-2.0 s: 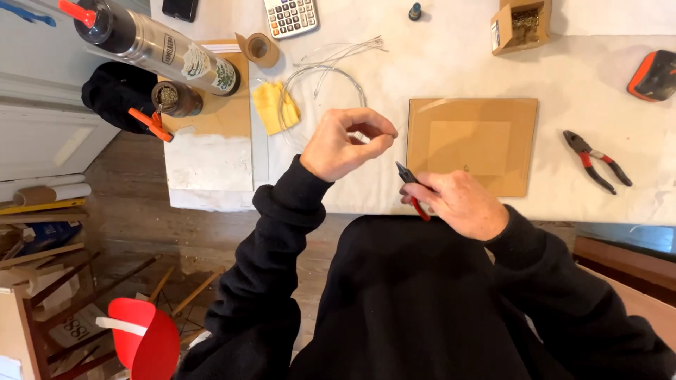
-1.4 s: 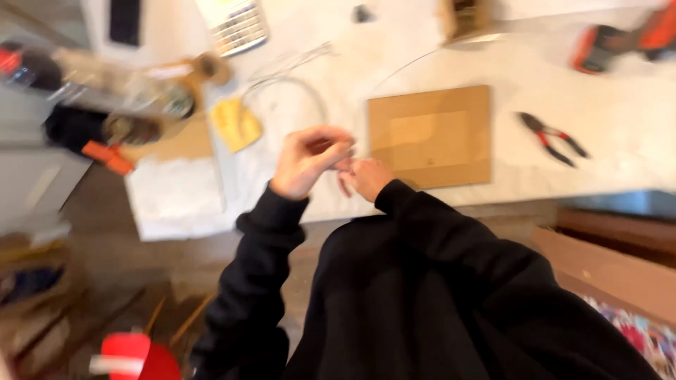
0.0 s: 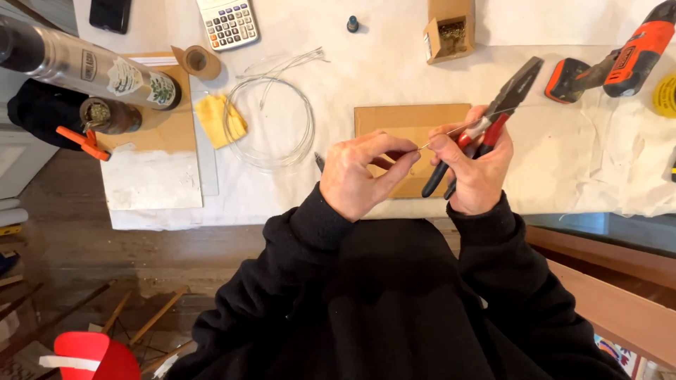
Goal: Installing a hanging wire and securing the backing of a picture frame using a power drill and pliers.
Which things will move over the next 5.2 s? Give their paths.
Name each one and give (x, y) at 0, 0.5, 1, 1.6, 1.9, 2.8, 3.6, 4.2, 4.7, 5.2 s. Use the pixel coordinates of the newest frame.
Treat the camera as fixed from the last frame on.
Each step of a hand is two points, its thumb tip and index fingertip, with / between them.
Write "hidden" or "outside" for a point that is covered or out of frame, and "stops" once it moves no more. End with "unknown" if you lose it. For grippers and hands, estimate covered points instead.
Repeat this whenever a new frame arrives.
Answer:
large red and black pliers: (488, 121) (457, 158) (459, 166) (468, 145) (466, 147) (465, 151) (464, 154) stops
cut length of hanging wire: (507, 110) (516, 139) (563, 176) (561, 201) (557, 198) (560, 195) (553, 196) (556, 200) stops
left hand: (414, 157)/(413, 149) (417, 146)/(417, 137) (435, 168)/(434, 158) (438, 192)/(438, 181) (439, 188)/(437, 181) (446, 193)/(443, 185) (439, 191)/(436, 187) (440, 196)/(439, 191) stops
right hand: (433, 141)/(465, 123) (442, 162)/(441, 141) (436, 159)/(432, 150) (458, 126)/(458, 115) (455, 126)/(457, 116) (450, 119)/(455, 117) stops

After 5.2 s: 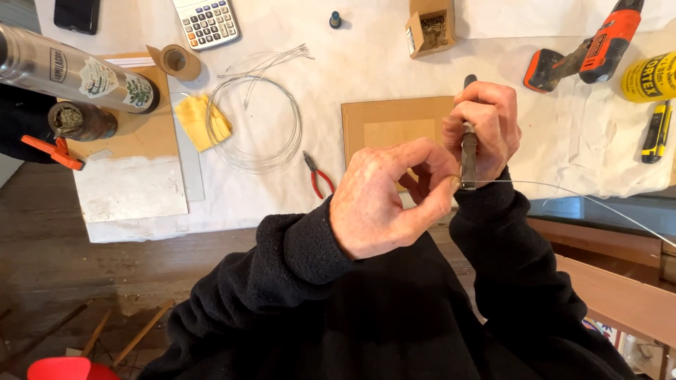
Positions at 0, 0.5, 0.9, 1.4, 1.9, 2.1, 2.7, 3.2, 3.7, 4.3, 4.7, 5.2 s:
large red and black pliers: (469, 146) (473, 155) (476, 158) (480, 161) (478, 171) (475, 174) (473, 184) (470, 180) (470, 175) (473, 179) (468, 180) (467, 182)
cut length of hanging wire: (565, 189) (569, 194) (572, 182) (579, 205) (594, 208) (595, 210) (616, 224) (589, 217) stops
left hand: (451, 188)/(450, 180) (454, 195)/(452, 186) (458, 197)/(454, 193) (461, 204)/(458, 198) (451, 197)/(467, 193) (456, 198)/(466, 195) (467, 209)/(467, 205) (455, 205)/(460, 203) (454, 211)/(456, 207) (459, 209)/(462, 203) (456, 206)/(457, 201) (457, 203)/(455, 202)
right hand: (450, 114)/(456, 112) (445, 111)/(459, 122) (450, 111)/(463, 127) (456, 119)/(460, 124) (453, 127)/(456, 133) (454, 134)/(453, 138) (448, 133)/(450, 140) (446, 135)/(446, 140) (449, 129)/(451, 135) (449, 128)/(455, 145) (444, 128)/(453, 149) (444, 134)/(446, 146)

